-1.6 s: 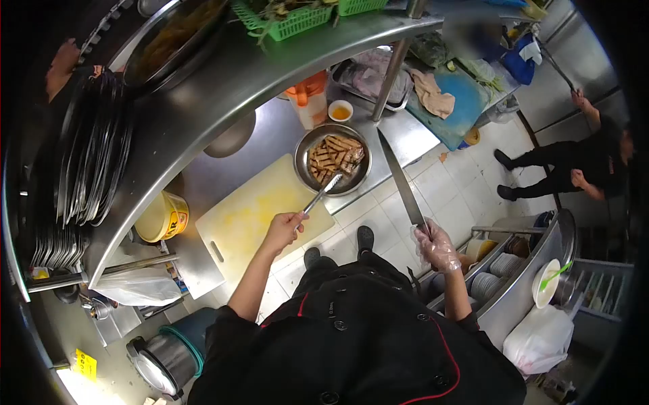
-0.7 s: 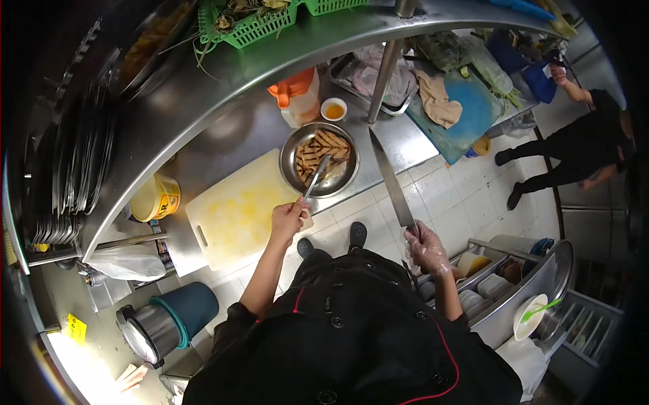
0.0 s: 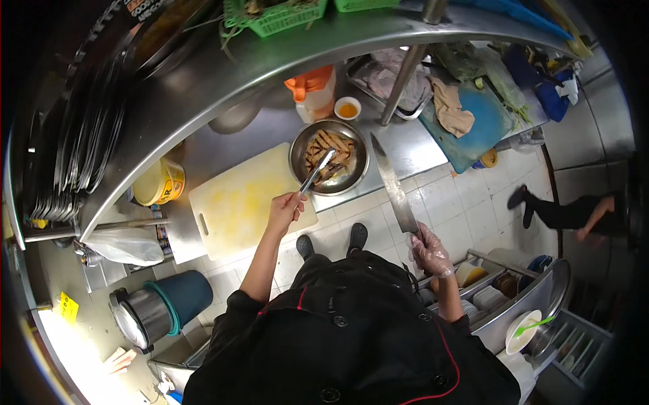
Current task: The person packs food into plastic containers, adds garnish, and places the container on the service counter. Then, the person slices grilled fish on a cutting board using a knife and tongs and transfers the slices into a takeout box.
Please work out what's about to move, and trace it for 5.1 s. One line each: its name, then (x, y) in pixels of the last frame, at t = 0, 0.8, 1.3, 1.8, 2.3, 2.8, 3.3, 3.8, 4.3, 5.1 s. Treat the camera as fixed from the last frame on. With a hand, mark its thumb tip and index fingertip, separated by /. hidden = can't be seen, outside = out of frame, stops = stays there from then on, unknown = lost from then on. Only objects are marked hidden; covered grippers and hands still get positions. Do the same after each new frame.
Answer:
large chef's knife: (393, 189) (280, 204) (241, 210) (235, 206) (242, 200) (240, 201) (248, 210) (269, 229) (268, 237) (281, 243)
metal tongs: (314, 174) (233, 227) (220, 235) (223, 232) (222, 231) (222, 232) (225, 233) (226, 232) (223, 234) (232, 244)
grilled fish fillet: (327, 152) (251, 200) stops
left hand: (298, 193)/(305, 201) (221, 242)/(229, 246) (215, 252)/(217, 254) (219, 249)/(218, 246) (219, 249)/(217, 244) (220, 250)/(217, 244) (222, 251)/(221, 246) (222, 250)/(220, 246) (220, 252)/(218, 247) (229, 265)/(226, 260)
right hand: (412, 240)/(409, 226) (309, 238)/(306, 217) (270, 238)/(260, 215) (262, 232)/(252, 211) (272, 231)/(261, 211) (269, 229)/(258, 209) (278, 243)/(268, 221) (302, 267)/(291, 243) (302, 267)/(289, 240) (316, 276)/(303, 252)

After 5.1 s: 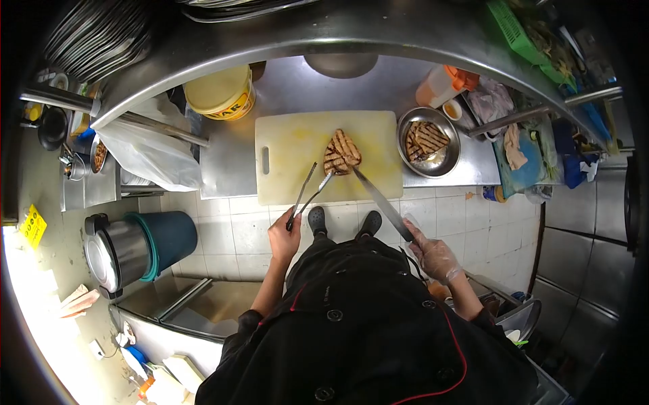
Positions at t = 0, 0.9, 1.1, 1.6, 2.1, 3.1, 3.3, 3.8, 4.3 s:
large chef's knife: (385, 207) (393, 187) (400, 189) (388, 196) (380, 192) (349, 162) (346, 159) (340, 154) (340, 158)
metal tongs: (308, 192) (298, 181) (328, 188) (332, 174) (327, 175) (321, 186) stops
grilled fish fillet: (342, 153) (342, 153) (342, 153) (342, 150) (333, 151) (328, 155) stops
left hand: (298, 216)/(293, 210) (290, 206)/(286, 200) (317, 212)/(315, 210) (325, 197)/(323, 196) (319, 197)/(315, 194) (310, 211)/(305, 204) (312, 213)/(306, 205) (310, 209)/(304, 202) (308, 209)/(303, 201)
right hand: (414, 248)/(409, 221) (418, 232)/(417, 204) (423, 228)/(422, 201) (410, 236)/(410, 208) (405, 233)/(403, 206) (372, 204)/(372, 177) (366, 200)/(367, 175) (363, 203)/(362, 176) (361, 202)/(361, 177)

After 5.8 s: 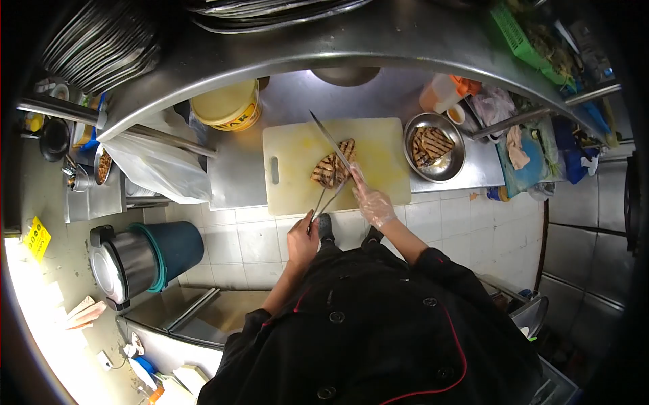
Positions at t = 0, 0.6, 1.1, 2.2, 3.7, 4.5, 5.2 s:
large chef's knife: (337, 150) (362, 142) (366, 150) (455, 168) (482, 210) (447, 206) (363, 160)
metal tongs: (327, 198) (320, 203) (314, 196) (382, 181) (428, 153) (390, 179) (303, 200)
grilled fish fillet: (334, 164) (334, 164) (334, 164) (334, 164) (334, 164) (334, 164) (360, 154)
grilled fish fillet with dark stripes: (436, 143) (436, 143) (436, 143) (436, 143) (449, 142) (424, 155) (319, 167)
left hand: (316, 220)/(311, 211) (309, 225)/(304, 217) (310, 222)/(306, 215) (361, 195)/(359, 195) (417, 157)/(415, 165) (372, 191)/(375, 198) (291, 222)/(299, 224)
right hand: (357, 192)/(354, 167) (376, 185)/(381, 159) (380, 192)/(381, 171) (460, 217)/(467, 193) (485, 247)/(486, 228) (463, 240)/(460, 220) (391, 202)/(390, 174)

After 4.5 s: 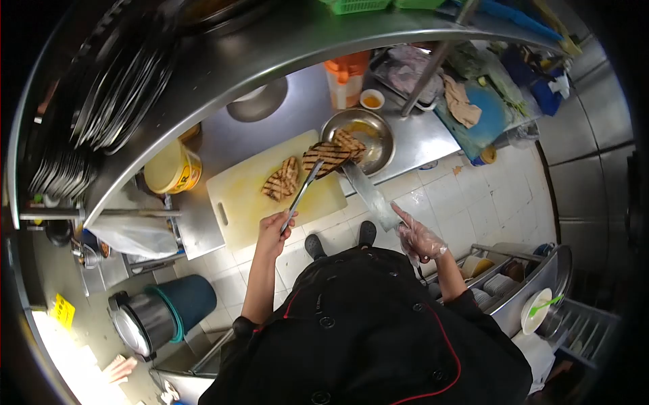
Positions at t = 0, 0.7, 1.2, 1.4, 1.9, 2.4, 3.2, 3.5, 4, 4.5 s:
large chef's knife: (372, 198) (264, 187) (231, 197) (237, 195) (236, 196) (234, 201) (229, 198) (230, 196) (235, 197) (234, 200)
metal tongs: (302, 192) (247, 233) (247, 238) (246, 242) (244, 242) (240, 250) (232, 230) stops
grilled fish fillet with dark stripes: (327, 158) (250, 201) (245, 207) stops
left hand: (285, 210)/(294, 214) (242, 254)/(250, 254) (242, 260)/(251, 259) (241, 263)/(249, 265) (240, 265)/(247, 265) (234, 272)/(241, 275) (226, 251)/(233, 252) (227, 251)/(235, 251) (230, 253)/(238, 254) (232, 253)/(240, 254)
right hand: (400, 229)/(396, 207) (300, 215)/(292, 190) (262, 224)/(250, 206) (267, 227)/(253, 207) (267, 230)/(255, 210) (264, 236)/(252, 217) (262, 237)/(249, 214) (263, 236)/(249, 214) (268, 235)/(255, 213) (259, 229)/(248, 209)

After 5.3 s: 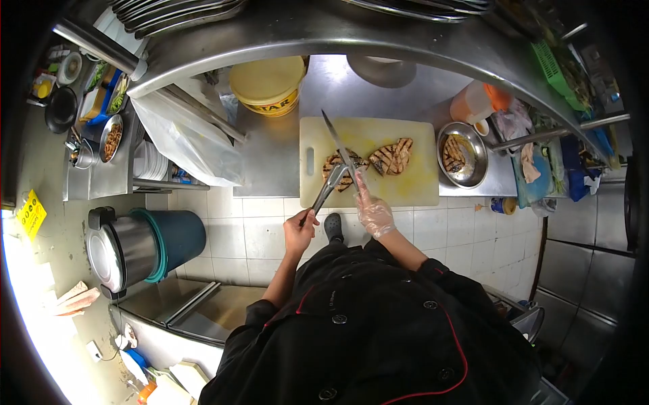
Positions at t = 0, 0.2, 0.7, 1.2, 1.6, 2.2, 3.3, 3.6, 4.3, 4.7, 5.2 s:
large chef's knife: (343, 152) (341, 150) (341, 151) (342, 151) (338, 154) (348, 160) (351, 165) (331, 164) (326, 166) stops
metal tongs: (327, 189) (318, 178) (320, 172) (319, 173) (312, 197) (315, 199) (306, 193) (314, 204) stops
left hand: (311, 211)/(315, 213) (306, 204)/(313, 210) (308, 193)/(313, 196) (304, 195)/(313, 200) (298, 221)/(303, 222) (311, 224)/(315, 226) (300, 217)/(302, 217) (307, 229)/(308, 228) (303, 226)/(303, 224) stops
right hand: (359, 200)/(360, 173) (357, 202)/(358, 175) (356, 198)/(358, 171) (359, 195)/(361, 168) (367, 192)/(366, 165) (366, 208)/(368, 182) (377, 212)/(376, 187) (364, 203)/(357, 178) (363, 209)/(353, 185) (356, 207)/(347, 182) (357, 203)/(349, 179)

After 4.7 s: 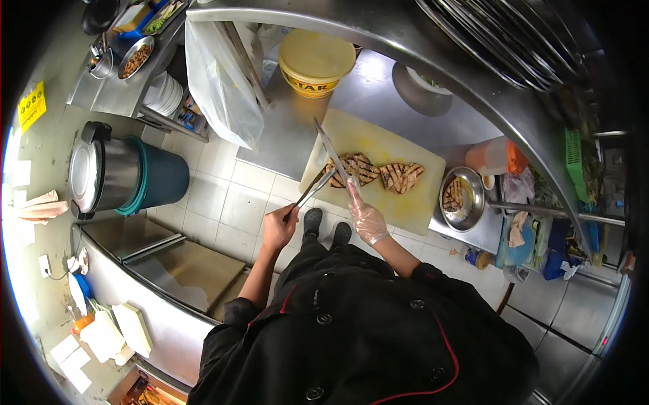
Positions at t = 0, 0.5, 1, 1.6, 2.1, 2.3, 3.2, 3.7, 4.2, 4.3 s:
large chef's knife: (335, 158) (336, 160) (334, 161) (339, 168) (380, 156) (422, 170) hidden hidden hidden hidden
metal tongs: (314, 187) (314, 189) (314, 190) (314, 191) (315, 193) (313, 190) (350, 197) (215, 225) (178, 221) (181, 216)
left hand: (296, 210)/(296, 207) (298, 210)/(297, 209) (297, 211)/(297, 210) (299, 213)/(298, 213) (298, 216)/(302, 218) (298, 214)/(301, 216) (328, 243)/(326, 235) (157, 345)/(159, 344) (108, 349)/(111, 342) (108, 340)/(110, 336)
right hand: (352, 210)/(353, 184) (354, 207)/(356, 182) (351, 214)/(351, 187) (353, 217)/(354, 192) (383, 209)/(398, 186) (409, 214)/(426, 195) (339, 203)/(335, 200) (235, 243)/(231, 236) (185, 236)/(194, 234) (188, 234)/(197, 232)

